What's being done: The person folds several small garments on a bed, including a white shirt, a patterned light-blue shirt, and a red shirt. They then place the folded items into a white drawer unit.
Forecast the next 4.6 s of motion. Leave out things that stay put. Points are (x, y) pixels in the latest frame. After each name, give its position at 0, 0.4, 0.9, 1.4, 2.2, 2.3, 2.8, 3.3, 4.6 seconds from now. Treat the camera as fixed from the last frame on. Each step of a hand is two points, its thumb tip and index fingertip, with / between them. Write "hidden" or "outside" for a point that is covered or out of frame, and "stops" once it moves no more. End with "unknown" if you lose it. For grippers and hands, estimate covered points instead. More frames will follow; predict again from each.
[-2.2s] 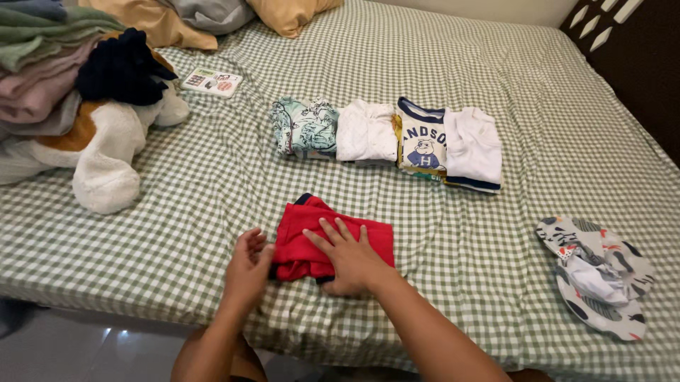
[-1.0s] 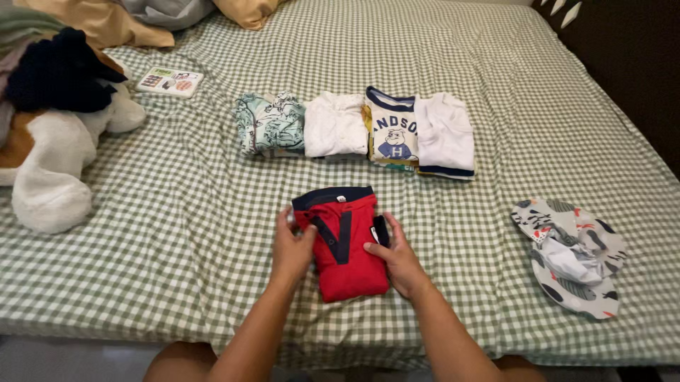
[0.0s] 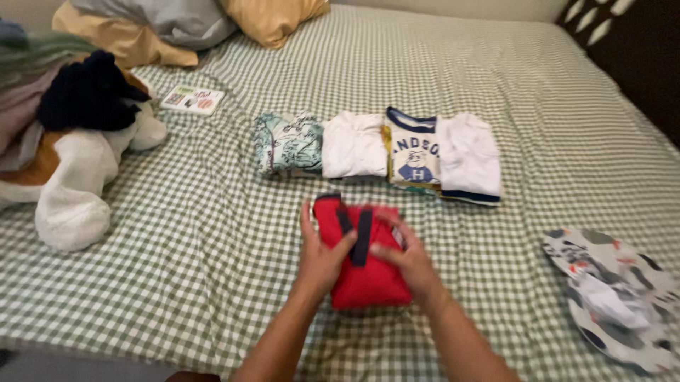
red shirt with navy collar: (361, 253) (364, 105) (355, 148) (355, 148) (355, 148) (355, 148) (355, 148) (355, 148) hidden
folded clothes stack topped by white shirt: (469, 157) (469, 157) (469, 157) (469, 157) (472, 164) (472, 164) (519, 132) outside hidden
left hand: (353, 232)/(309, 200) (372, 118)/(342, 66) (356, 214)/(352, 182) (360, 211)/(358, 178) (362, 209)/(365, 198) (364, 207)/(366, 197) (455, 123)/(481, 151) outside unknown
right hand: (370, 249)/(374, 214) (375, 115)/(387, 85) (359, 212)/(373, 183) (378, 209)/(391, 188) (479, 161)/(476, 165) (478, 163)/(478, 159) (553, 127)/(520, 136) outside unknown

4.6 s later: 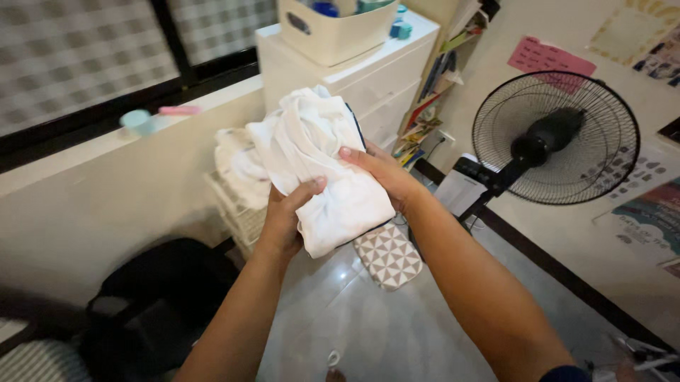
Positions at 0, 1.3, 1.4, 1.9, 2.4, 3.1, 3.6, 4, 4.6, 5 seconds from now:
folded clothes stack topped by white shirt: (322, 170) (429, 109) (436, 105) (428, 105) (441, 119) (372, 145) (385, 132) (386, 139) (401, 121) (449, 79)
white plastic drawer: (385, 83) (445, 85) stops
left hand: (320, 186)/(310, 154) (424, 130)/(391, 119) (427, 123)/(395, 113) (421, 121)/(405, 118) (425, 117)/(430, 123) (350, 143)/(346, 147) (365, 114)/(354, 128) (376, 122)/(345, 132) (406, 131)/(382, 104) (358, 136)/(347, 126)
right hand: (345, 152)/(334, 141) (449, 107)/(421, 126) (454, 111)/(425, 133) (467, 117)/(452, 123) (447, 101)/(429, 99) (358, 118)/(357, 125) (380, 107)/(368, 117) (357, 109)/(350, 103) (381, 101)/(377, 106) (383, 109)/(361, 105)

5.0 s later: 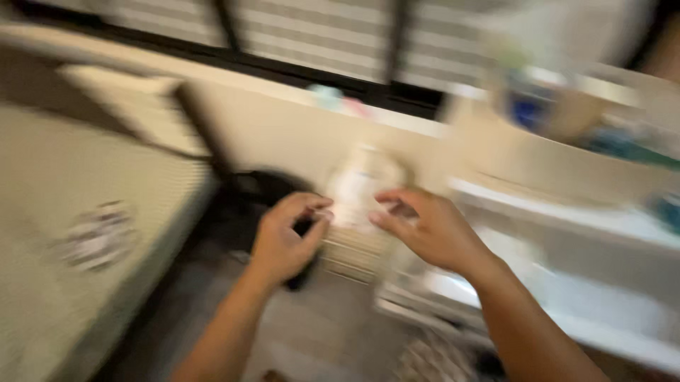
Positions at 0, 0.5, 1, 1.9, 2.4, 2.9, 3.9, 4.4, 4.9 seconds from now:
folded clothes stack topped by bulldog shirt: hidden outside outside outside outside outside (340, 157) (577, 251) (627, 303)
left hand: (333, 217)/(331, 202) outside outside outside outside outside (398, 186)/(403, 176) (549, 256)/(556, 252) (556, 262)/(538, 264)
right hand: (373, 217)/(379, 199) outside/(20, 211) outside outside outside outside (476, 194)/(464, 195) (595, 262)/(595, 270) (597, 302)/(590, 300)

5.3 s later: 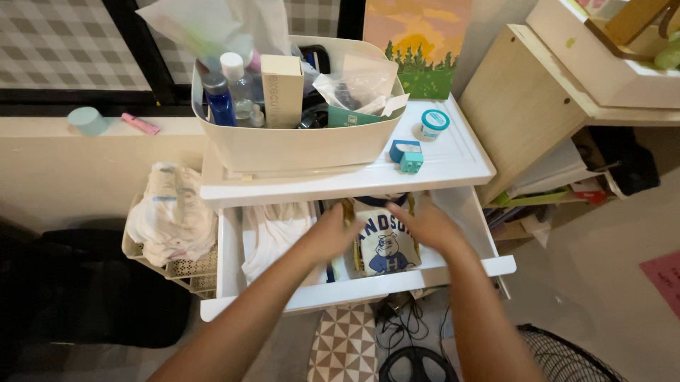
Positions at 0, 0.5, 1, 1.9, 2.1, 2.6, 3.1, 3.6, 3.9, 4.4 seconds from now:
white plastic drawer: (356, 253) (358, 226) (348, 204) (288, 259) stops
left hand: (362, 224)/(349, 214) (297, 266)/(293, 242) (288, 215)/(289, 178) outside unknown
right hand: (392, 210)/(414, 198) (409, 252)/(406, 223) (391, 199)/(402, 159) outside unknown

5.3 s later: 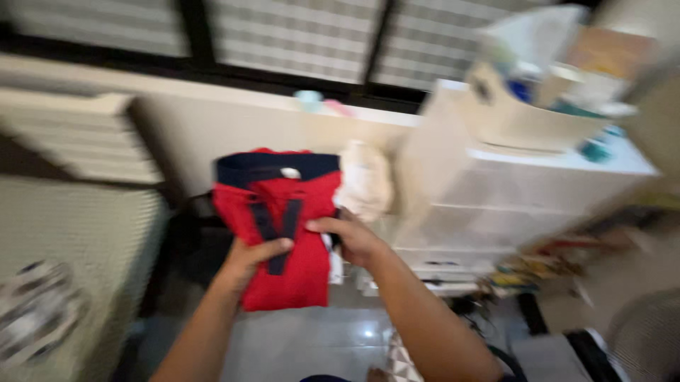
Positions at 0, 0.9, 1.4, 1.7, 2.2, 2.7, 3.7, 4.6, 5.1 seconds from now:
red shirt with navy collar: (282, 228) (436, 282) (472, 264) (472, 259) (465, 264) (465, 263) (457, 218) hidden hidden
small folded white garment: (336, 260) (468, 314) (503, 284) (498, 277) hidden hidden hidden hidden hidden
white plastic drawer: (499, 228) (507, 235) (506, 258) (511, 263) (534, 263) (534, 263) (499, 230) (493, 226) (493, 226)
left hand: (288, 244)/(284, 214) (438, 294)/(420, 270) (478, 258)/(469, 257) (478, 253)/(469, 253) (458, 264)/(425, 257) (464, 293)/(458, 244) (446, 241)/(448, 217) (415, 259)/(418, 241) outside
right hand: (312, 226)/(301, 207) (533, 254)/(496, 259) (537, 287)/(493, 285) (545, 290)/(503, 286) (473, 269)/(486, 230) (459, 268)/(469, 220) (475, 244)/(471, 216) (491, 220)/(502, 234) (53, 339)/(54, 303)

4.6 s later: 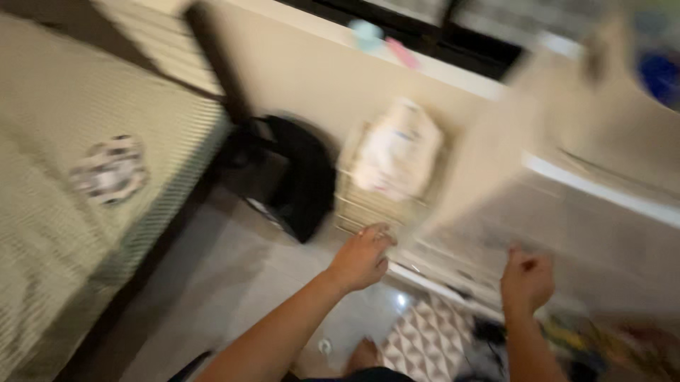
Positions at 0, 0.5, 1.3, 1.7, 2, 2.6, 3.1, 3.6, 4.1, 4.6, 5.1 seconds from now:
light-blue patterned shirt: hidden outside outside outside outside outside outside (80, 208) (368, 318) (424, 380) outside
white plastic drawer: (552, 271) (552, 271) (552, 271) (552, 271) (552, 271) (552, 271) (552, 271) (552, 271) (552, 271) (498, 297) (468, 344)
left hand: (383, 262)/(394, 242) outside outside outside outside outside outside (49, 218)/(80, 186) (363, 323)/(371, 290) outside/(430, 357) outside/(499, 357)
right hand: (512, 245)/(520, 267) outside outside outside outside outside outside (91, 187)/(131, 186) (488, 300)/(456, 288) (538, 343)/(484, 312) outside

